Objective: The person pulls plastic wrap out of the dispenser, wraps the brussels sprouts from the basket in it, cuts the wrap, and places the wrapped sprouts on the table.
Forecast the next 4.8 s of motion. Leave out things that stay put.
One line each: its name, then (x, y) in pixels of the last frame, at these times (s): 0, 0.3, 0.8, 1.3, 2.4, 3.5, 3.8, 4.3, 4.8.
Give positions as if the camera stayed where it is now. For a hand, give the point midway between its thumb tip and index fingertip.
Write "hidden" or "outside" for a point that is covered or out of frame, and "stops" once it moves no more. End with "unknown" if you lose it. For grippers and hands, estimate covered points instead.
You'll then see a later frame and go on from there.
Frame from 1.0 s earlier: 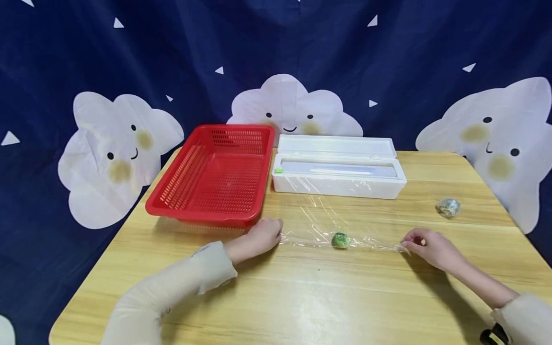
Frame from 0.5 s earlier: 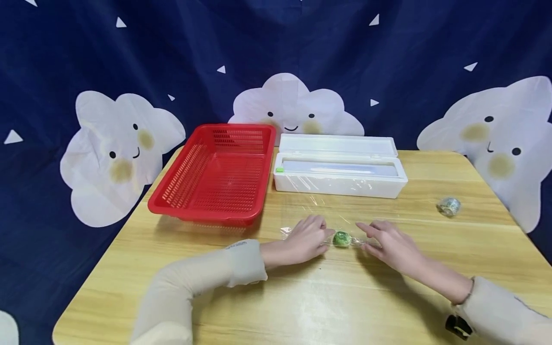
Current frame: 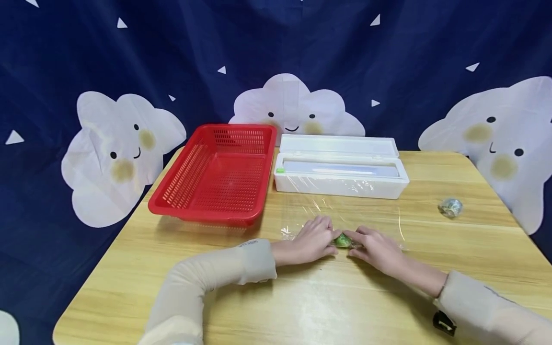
green brussels sprout: (343, 241) (344, 239) (343, 235) (342, 231) (340, 224) (339, 221) (340, 219) (340, 213) (341, 206)
clear plastic wrap sheet: (343, 222) (344, 220) (343, 217) (341, 214) (340, 210) (339, 206) (340, 206) (340, 203) (341, 200)
left hand: (340, 242) (341, 240) (339, 235) (337, 229) (334, 223) (337, 221) (338, 221) (339, 210) (338, 207)
right hand: (346, 244) (345, 242) (344, 238) (344, 233) (342, 224) (342, 222) (341, 222) (343, 213) (342, 205)

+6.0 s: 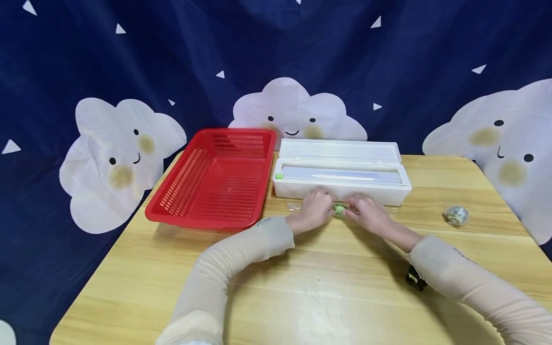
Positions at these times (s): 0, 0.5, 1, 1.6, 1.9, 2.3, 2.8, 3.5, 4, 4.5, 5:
clear plastic wrap sheet: (340, 206) (328, 212) (326, 209) (320, 201) (315, 200) (310, 200) (305, 197) (305, 198) (301, 195) (293, 190) (293, 190)
left hand: (335, 207) (335, 182) (300, 166) (291, 175) (290, 173) (285, 175) (285, 176) (293, 167) stops
right hand: (342, 208) (343, 206) (343, 208) (339, 213) (337, 213) (332, 214) (329, 213) (330, 213) (324, 207) (291, 176) (281, 176)

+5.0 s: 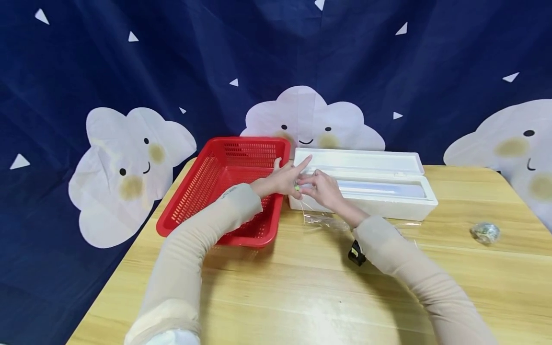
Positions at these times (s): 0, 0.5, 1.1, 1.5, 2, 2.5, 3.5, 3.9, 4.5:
green slide cutter of the wrap dispenser: (298, 188) (298, 188) (298, 188) (300, 187) (311, 189) (324, 190) (396, 195) (432, 198) (433, 198)
right hand: (297, 188) (296, 188) (298, 188) (303, 189) (312, 189) (328, 190) (400, 195) (435, 199) (439, 199)

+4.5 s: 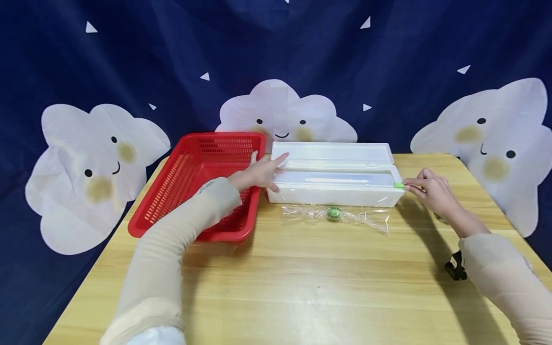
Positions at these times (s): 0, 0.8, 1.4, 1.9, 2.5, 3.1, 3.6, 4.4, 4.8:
left hand: (283, 172) (285, 174) (277, 178) (303, 201) (340, 219) (333, 219) (328, 220) stops
right hand: (405, 185) (406, 185) (406, 185) (404, 188) (366, 206) (343, 215) (338, 220) (333, 214) (334, 212)

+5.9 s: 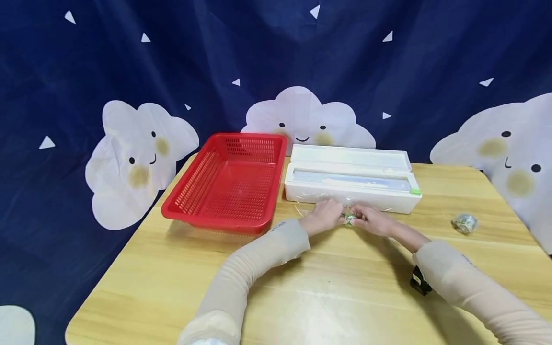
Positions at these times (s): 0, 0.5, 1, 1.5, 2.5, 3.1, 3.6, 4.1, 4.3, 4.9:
green brussels sprout: (349, 219) (348, 230) (347, 232) (348, 229) (347, 236) (347, 235) stops
clear plastic wrap sheet: (349, 216) (348, 224) (347, 225) (348, 225) (347, 234) stops
left hand: (344, 222) (344, 231) (345, 233) (343, 230) (342, 235) (344, 238) (344, 234) (341, 234) (340, 233) (342, 229)
right hand: (351, 221) (349, 228) (349, 227) (350, 228) (350, 235) (348, 233) (348, 241) (345, 239) (345, 237) (346, 234)

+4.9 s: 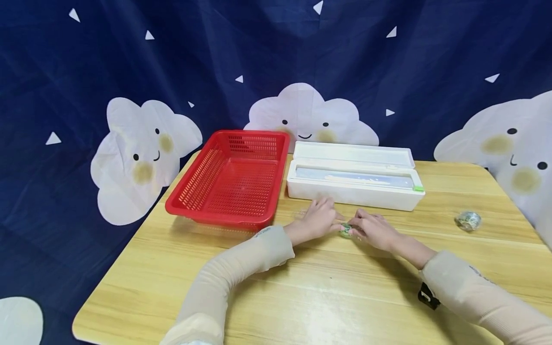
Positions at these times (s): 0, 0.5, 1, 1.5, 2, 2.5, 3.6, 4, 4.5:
green brussels sprout: (346, 230) (346, 231) (347, 241) (347, 247) (345, 251) (342, 247) (343, 253) stops
clear plastic wrap sheet: (347, 231) (356, 244) (350, 255) (345, 258) (345, 261) (341, 257) (342, 258) (341, 257) (339, 254)
left hand: (344, 226) (347, 231) (345, 241) (347, 246) (345, 244) (343, 243) (346, 220) (347, 220) (353, 245)
right hand: (348, 231) (351, 238) (351, 252) (355, 256) (346, 256) (342, 261) (342, 269) (341, 267) (343, 258)

